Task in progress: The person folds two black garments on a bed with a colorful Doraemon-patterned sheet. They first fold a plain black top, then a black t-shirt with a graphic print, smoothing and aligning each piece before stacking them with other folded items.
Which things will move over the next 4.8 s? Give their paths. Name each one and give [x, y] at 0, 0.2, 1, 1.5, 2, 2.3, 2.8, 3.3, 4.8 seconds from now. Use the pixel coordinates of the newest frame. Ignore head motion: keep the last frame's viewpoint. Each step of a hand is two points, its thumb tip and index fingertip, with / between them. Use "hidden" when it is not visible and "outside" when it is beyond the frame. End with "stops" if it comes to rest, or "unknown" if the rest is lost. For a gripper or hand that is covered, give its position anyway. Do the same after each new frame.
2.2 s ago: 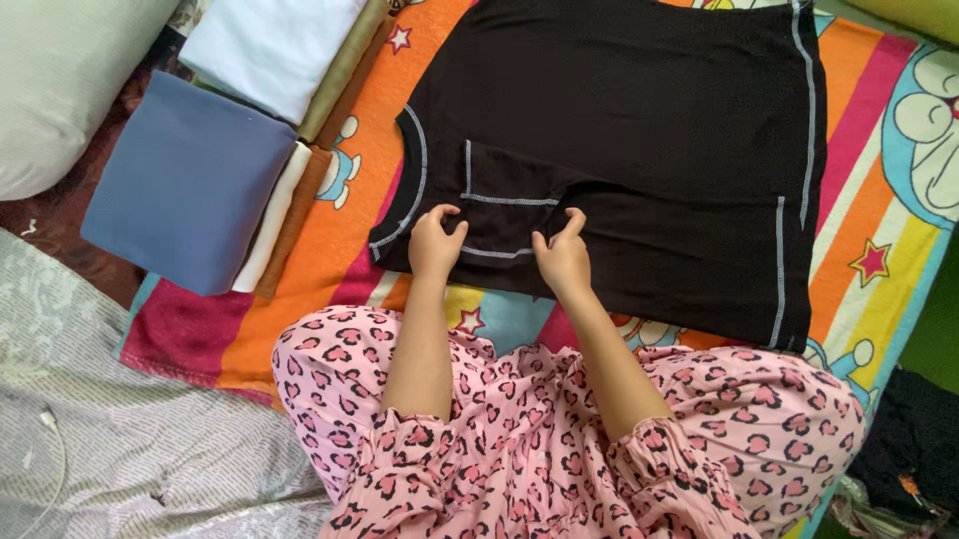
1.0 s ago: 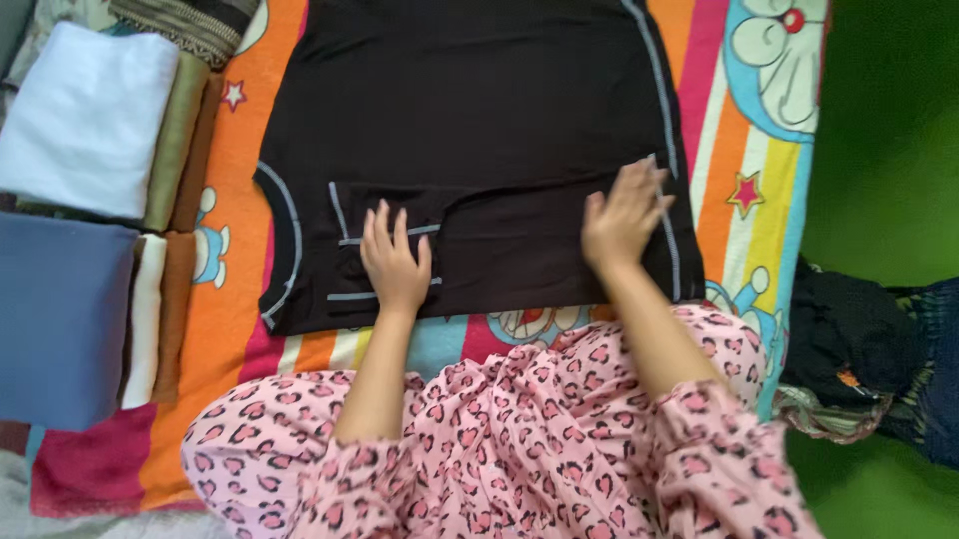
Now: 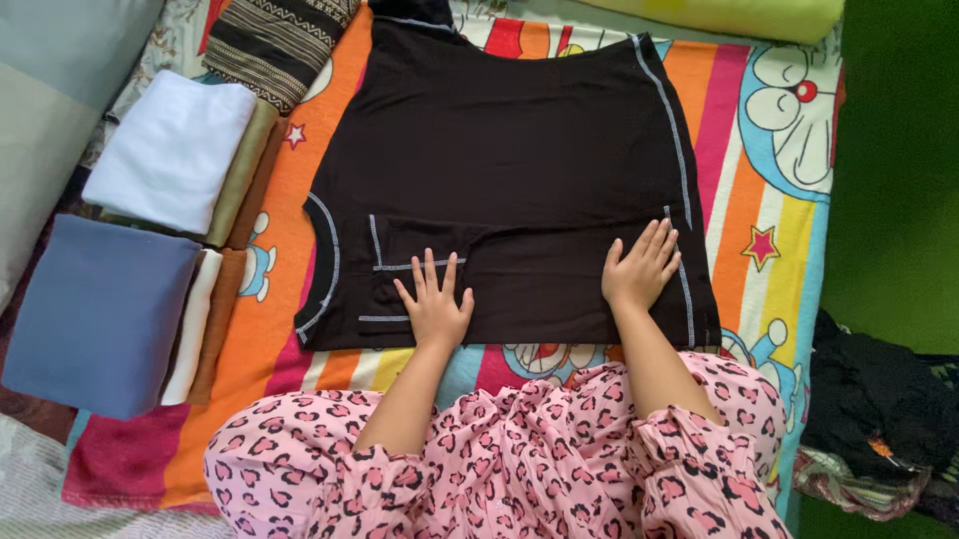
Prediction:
black top with pale stitching: [509, 195] [509, 195] [509, 195] [509, 195] [509, 195] [505, 207] [507, 226] [499, 241] [503, 251]
left hand: [468, 291]/[452, 255] [468, 292]/[451, 254] [477, 294]/[452, 253] [473, 217]/[456, 181] [418, 114]/[393, 87] [399, 103]/[367, 83] [343, 139]/[339, 132] [363, 262]/[365, 256] [358, 316]/[348, 320]
right hand: [618, 242]/[658, 222] [618, 242]/[659, 221] [620, 240]/[658, 219] [540, 187]/[548, 156] [605, 100]/[628, 74] [622, 100]/[649, 82] [684, 127]/[682, 121] [652, 237]/[661, 232] [667, 304]/[669, 295]

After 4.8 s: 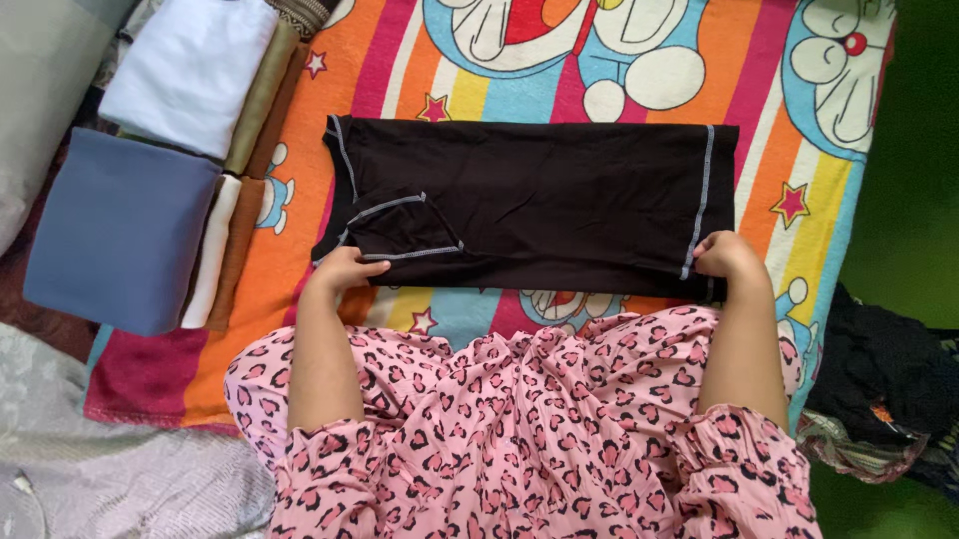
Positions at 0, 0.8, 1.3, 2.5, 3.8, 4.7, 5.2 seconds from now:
black top with pale stitching: [532, 205] [542, 221] [539, 210] [543, 225] [511, 212] [542, 204] [535, 208]
left hand: [386, 261]/[375, 266] [342, 128]/[317, 121] [359, 195]/[353, 178] [397, 201]/[370, 172] [667, 273]/[684, 249] [376, 207]/[336, 188] [369, 233]/[346, 200]
right hand: [693, 267]/[696, 258] [646, 173]/[672, 144] [635, 169]/[653, 138] [466, 188]/[485, 166] [695, 220]/[719, 216] [556, 196]/[562, 167] [392, 232]/[398, 190]

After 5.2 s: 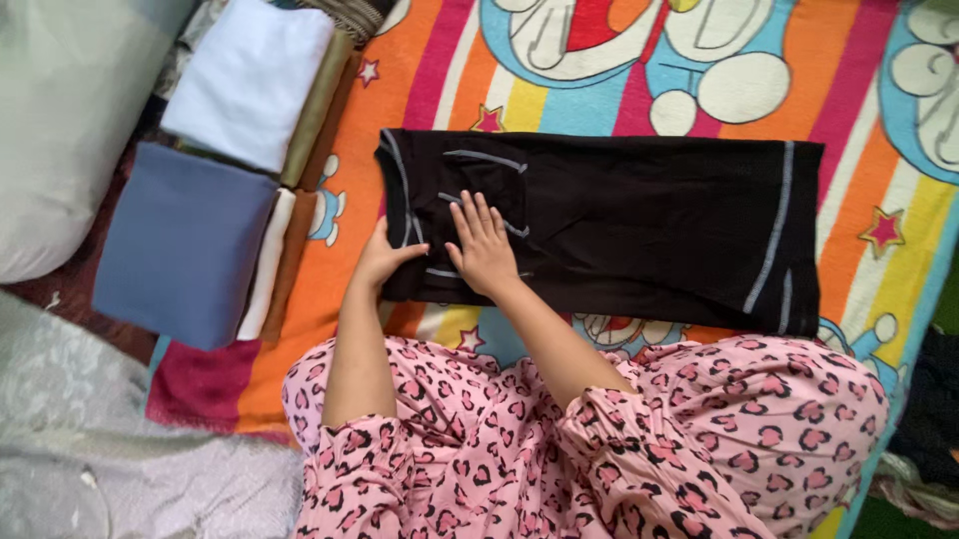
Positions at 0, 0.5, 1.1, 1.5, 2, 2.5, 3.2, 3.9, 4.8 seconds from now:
black top with pale stitching: [602, 228] [671, 230] [668, 229] [680, 233] [612, 226] [600, 229] [586, 225] [588, 231] [613, 249]
left hand: [426, 245]/[403, 208] [598, 263]/[606, 192] [602, 204]/[602, 162] [574, 182]/[584, 164] [366, 240]/[385, 248] [415, 249]/[396, 249] [428, 237]/[427, 233] [438, 265]/[416, 246] [429, 260]/[377, 247]
right hand: [449, 244]/[457, 202] [624, 191]/[599, 172] [615, 241]/[637, 195] [612, 237]/[645, 191] [404, 265]/[430, 226] [711, 312]/[754, 249] [740, 278]/[808, 259] [751, 306]/[807, 282] [596, 279]/[605, 251]

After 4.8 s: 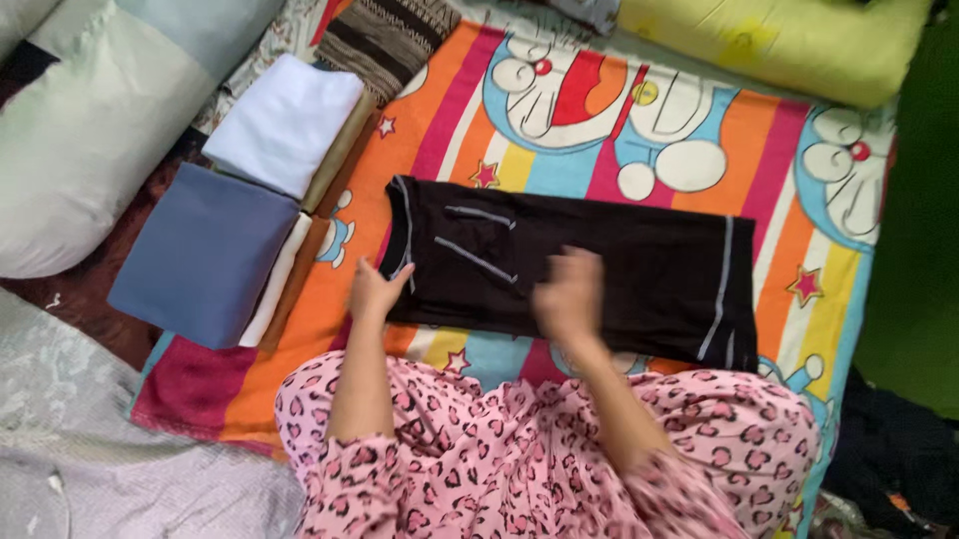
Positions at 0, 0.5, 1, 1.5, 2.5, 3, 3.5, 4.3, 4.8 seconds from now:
black top with pale stitching: [569, 266] [567, 265] [626, 266] [623, 268] [616, 268] [622, 271] [468, 270] [508, 293] [511, 291]
left hand: [411, 271]/[365, 258] [427, 269]/[415, 217] [590, 264]/[587, 220] [578, 244]/[574, 208] [550, 252]/[543, 219] [535, 241]/[531, 241] [365, 246]/[383, 226] [521, 221]/[516, 213] [525, 222]/[509, 201]
right hand: [554, 288]/[561, 265] [446, 256]/[447, 232] [585, 261]/[583, 248] [601, 271]/[617, 238] [609, 238]/[627, 214] [521, 312]/[542, 268] [433, 341]/[428, 293] [533, 337]/[561, 331] [540, 348]/[559, 348]

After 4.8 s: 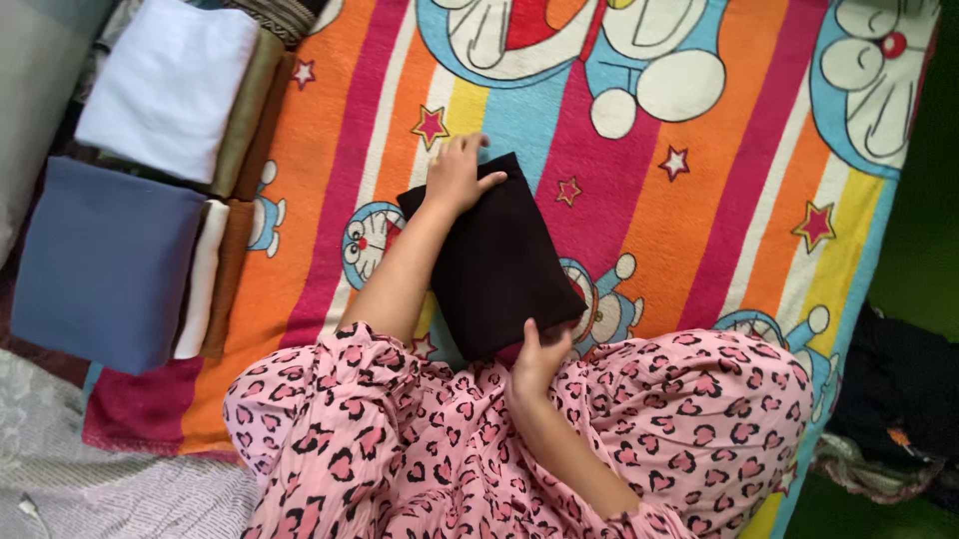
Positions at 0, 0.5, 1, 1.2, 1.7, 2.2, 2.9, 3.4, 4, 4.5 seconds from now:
black top with pale stitching: [494, 258] [461, 225] [468, 232] [466, 234] [466, 239] [468, 242] [470, 229] [352, 83] [198, 90] [205, 88]
left hand: [501, 177]/[480, 153] [390, 194]/[390, 180] [402, 265]/[379, 265] [410, 271]/[383, 268] [377, 243]/[377, 238] [377, 248]/[354, 248] [397, 268]/[373, 230] [363, 253]/[309, 229] [373, 258]/[311, 235] [374, 260]/[311, 232]
right hand: [531, 320]/[554, 315] [529, 252]/[534, 235] [541, 230]/[555, 218] [527, 242]/[551, 231] [507, 169]/[526, 163] [524, 185]/[551, 172] [476, 262]/[472, 247] [297, 131]/[295, 95] [181, 107]/[198, 82] [195, 101]/[222, 61]

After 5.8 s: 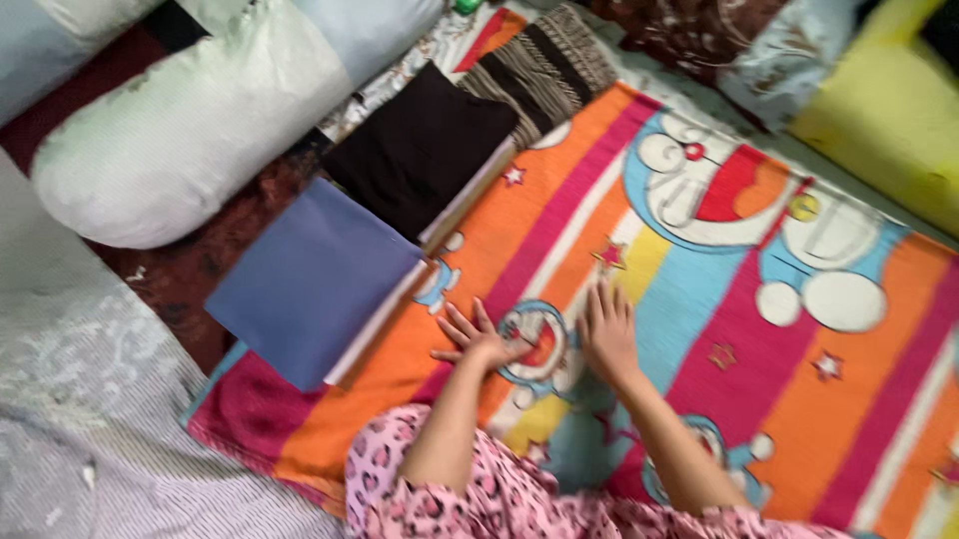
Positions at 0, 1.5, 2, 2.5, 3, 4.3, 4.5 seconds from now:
black graphic-print t-shirt: outside outside outside outside outside [780, 302] [762, 297]
left hand: [535, 350]/[472, 298] [901, 514]/[958, 497] outside outside outside [582, 355]/[571, 336] [574, 351]/[570, 333]
right hand: [576, 314]/[585, 283] [917, 498]/[948, 479] outside outside outside [754, 382]/[795, 379] [769, 375]/[801, 371]

